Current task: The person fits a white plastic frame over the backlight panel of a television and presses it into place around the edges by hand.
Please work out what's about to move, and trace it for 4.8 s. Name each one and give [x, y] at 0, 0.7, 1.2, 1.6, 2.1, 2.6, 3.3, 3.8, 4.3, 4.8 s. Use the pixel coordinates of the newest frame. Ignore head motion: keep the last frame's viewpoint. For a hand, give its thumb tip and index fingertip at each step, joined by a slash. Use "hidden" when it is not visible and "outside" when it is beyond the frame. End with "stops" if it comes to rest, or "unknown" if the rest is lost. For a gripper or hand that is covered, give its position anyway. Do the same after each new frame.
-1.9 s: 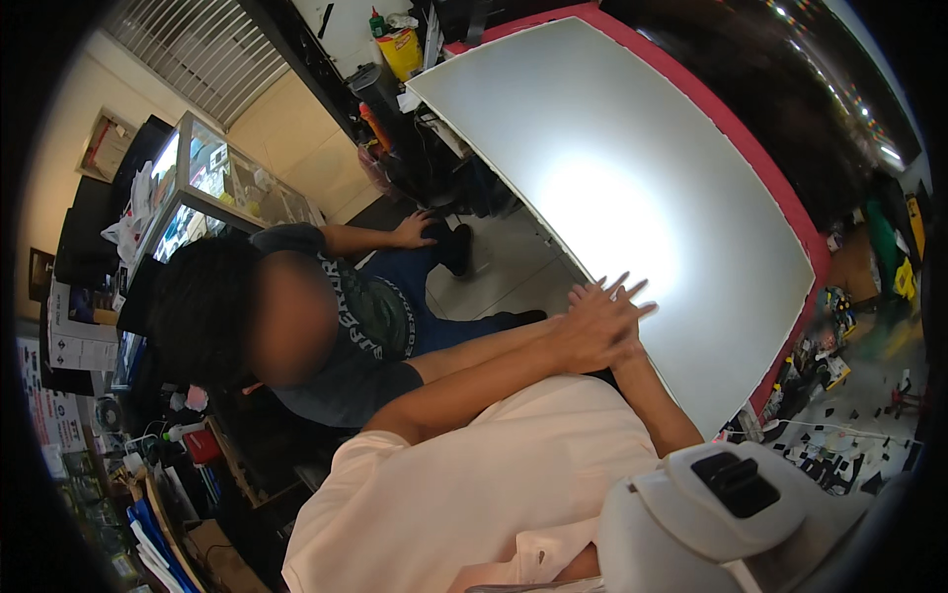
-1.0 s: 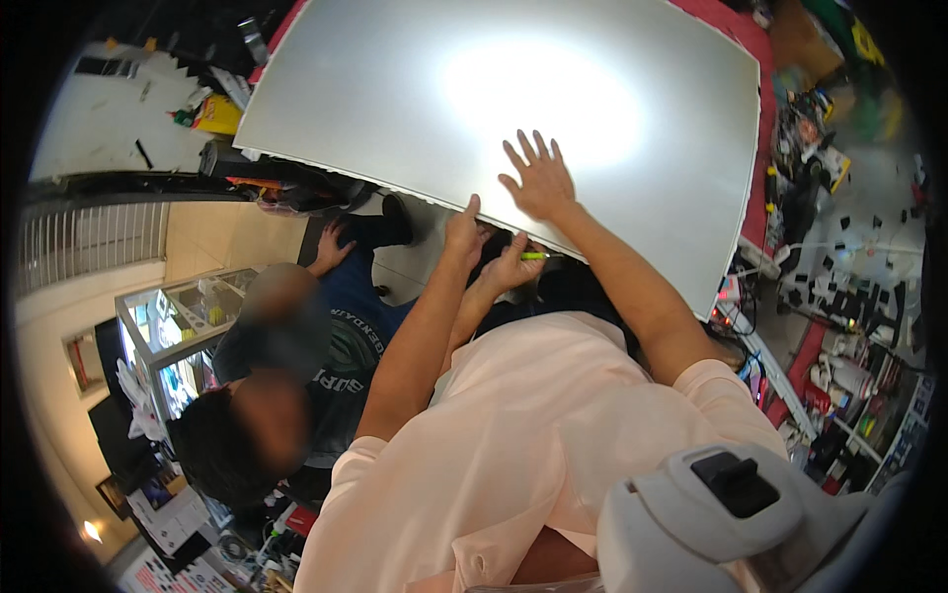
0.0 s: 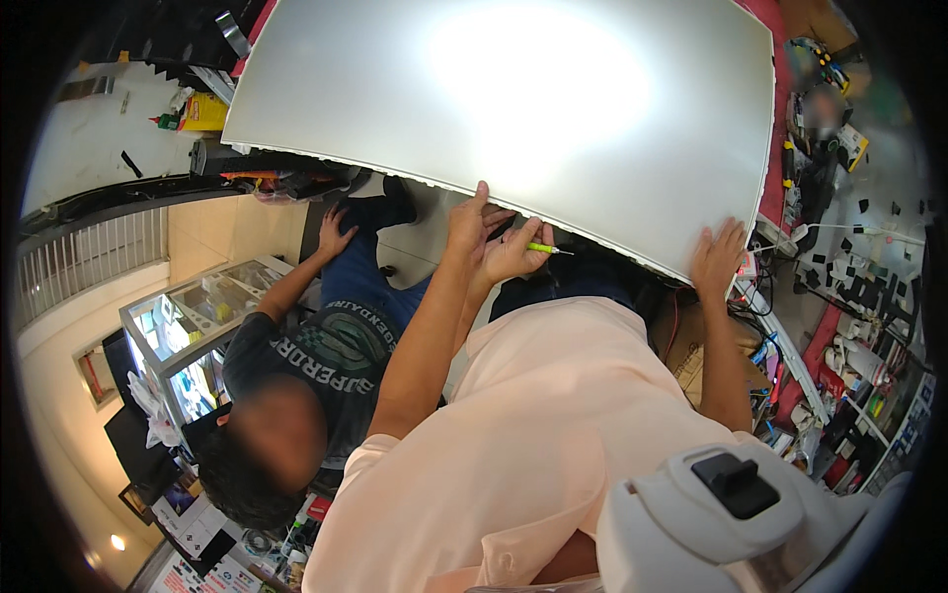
white plastic TV frame: [526, 89] [512, 93] [497, 99] [488, 100] [494, 89] [551, 95] [578, 94] [592, 109] [532, 81] [514, 90]
left hand: [489, 185]/[500, 196] [522, 199]/[533, 213] [551, 207]/[557, 215] [558, 201]/[561, 212] [518, 182]/[527, 189] [574, 209]/[580, 213] [600, 218]/[602, 220] [618, 226]/[617, 228] [583, 244]/[579, 237] [515, 191]/[523, 199]
right hand: [706, 229]/[733, 218] [613, 234]/[601, 234] [585, 213]/[578, 215] [594, 210]/[588, 213] [592, 211]/[586, 212] [665, 253]/[654, 247] [660, 250]/[649, 244] [708, 275]/[699, 263] [641, 252]/[627, 243] [582, 213]/[576, 212]

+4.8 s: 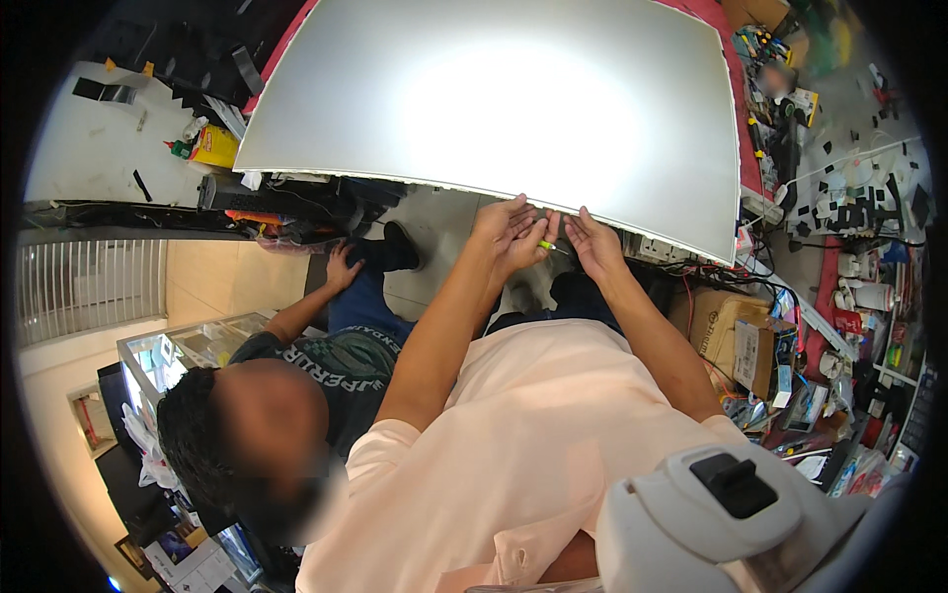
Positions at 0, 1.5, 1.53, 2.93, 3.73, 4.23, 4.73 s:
left hand: [520, 195]/[528, 205] [443, 176]/[454, 182] [445, 175]/[455, 182] [555, 204]/[561, 218] [580, 232]/[584, 244] [525, 303]/[527, 308] [529, 297]/[531, 304]
right hand: [583, 210]/[577, 211] [611, 207]/[603, 212] [612, 207]/[604, 212] [626, 228]/[620, 231] [641, 278]/[636, 280] [645, 287]/[642, 288] [654, 272]/[649, 273]

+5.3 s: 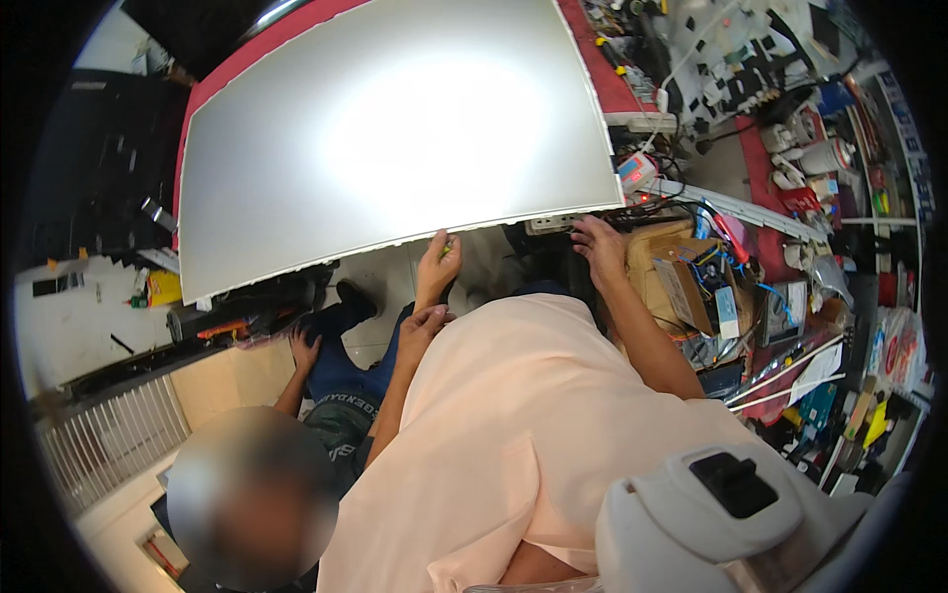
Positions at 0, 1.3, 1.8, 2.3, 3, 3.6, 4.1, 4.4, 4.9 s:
white plastic TV frame: [400, 126] [402, 125] [404, 135] [409, 135] [404, 145] [402, 130] [405, 135] [417, 127] [419, 141]
left hand: [437, 292]/[445, 294] [455, 293]/[452, 293] [455, 287]/[459, 289] [447, 282]/[452, 288] [555, 216]/[555, 220] [571, 218]/[567, 216] [589, 133]/[585, 128] [596, 129]/[593, 126] [566, 39]/[561, 37]
right hand: [589, 220]/[583, 219] [568, 212]/[561, 221] [584, 209]/[568, 210] [591, 211]/[574, 207] [585, 215]/[576, 214] [606, 193]/[605, 196] [594, 138]/[588, 148] [597, 136]/[599, 140] [572, 64]/[567, 71]

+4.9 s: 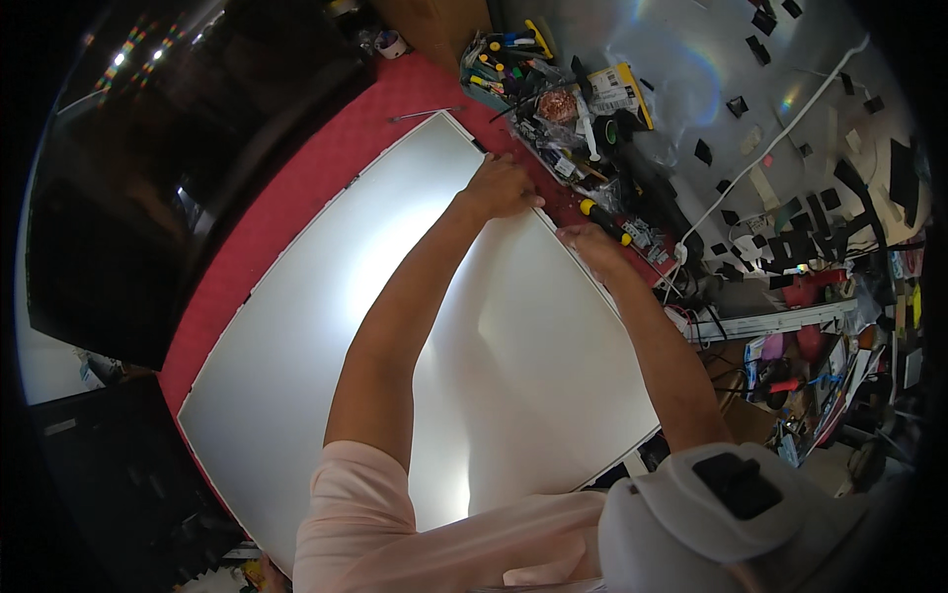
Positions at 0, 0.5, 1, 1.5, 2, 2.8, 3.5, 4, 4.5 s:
white plastic TV frame: [415, 341] [420, 333] [431, 338] [426, 337] [426, 332] [368, 352] [357, 417] [360, 538] [360, 538]
left hand: [536, 202]/[525, 196] [543, 232]/[535, 216] [536, 177]/[531, 177] [512, 132]/[479, 108] [519, 240]/[512, 225] [354, 181]/[351, 182] [368, 257]/[352, 251] [471, 555]/[455, 550] [500, 570]/[505, 569]
right hand: [556, 231]/[550, 236] [569, 242]/[562, 242] [567, 236]/[562, 235] [549, 238]/[556, 234] [574, 222]/[573, 222] [530, 215]/[534, 197] [549, 141]/[568, 135] [490, 399]/[502, 408] [538, 505]/[553, 506]

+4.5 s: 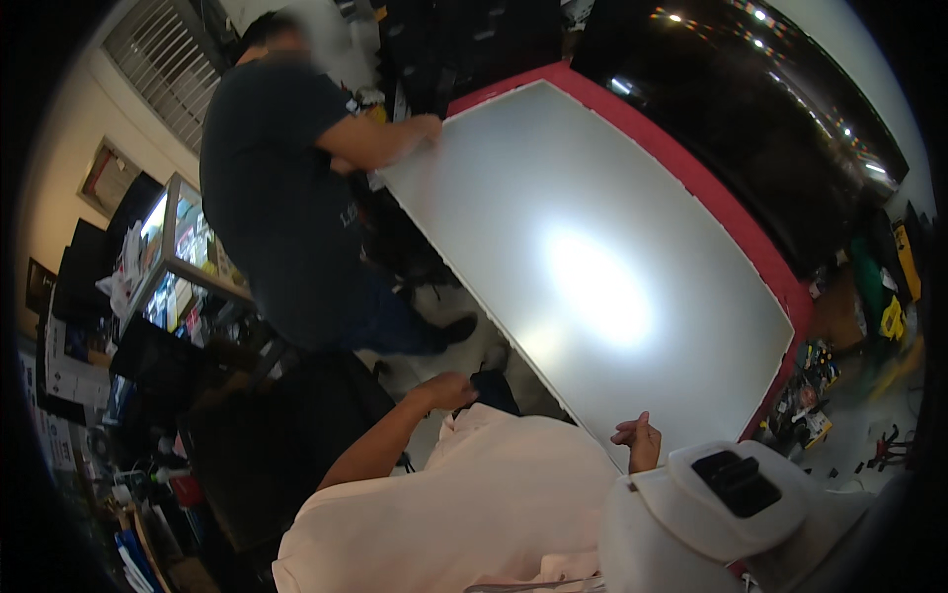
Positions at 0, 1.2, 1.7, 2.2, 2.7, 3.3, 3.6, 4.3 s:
white plastic TV frame: [600, 267] [568, 195] [570, 186] [552, 192] [551, 203] [546, 188] stops
left hand: [480, 395]/[466, 400] [584, 129]/[587, 120] [589, 136]/[590, 122] [587, 147]/[586, 133] [531, 105]/[529, 101] [527, 127]/[522, 129] [526, 122]/[522, 127] [523, 117]/[521, 125]
right hand: [644, 413]/[619, 429] [607, 131]/[612, 129] [597, 130]/[600, 136] [601, 140]/[603, 148] stops

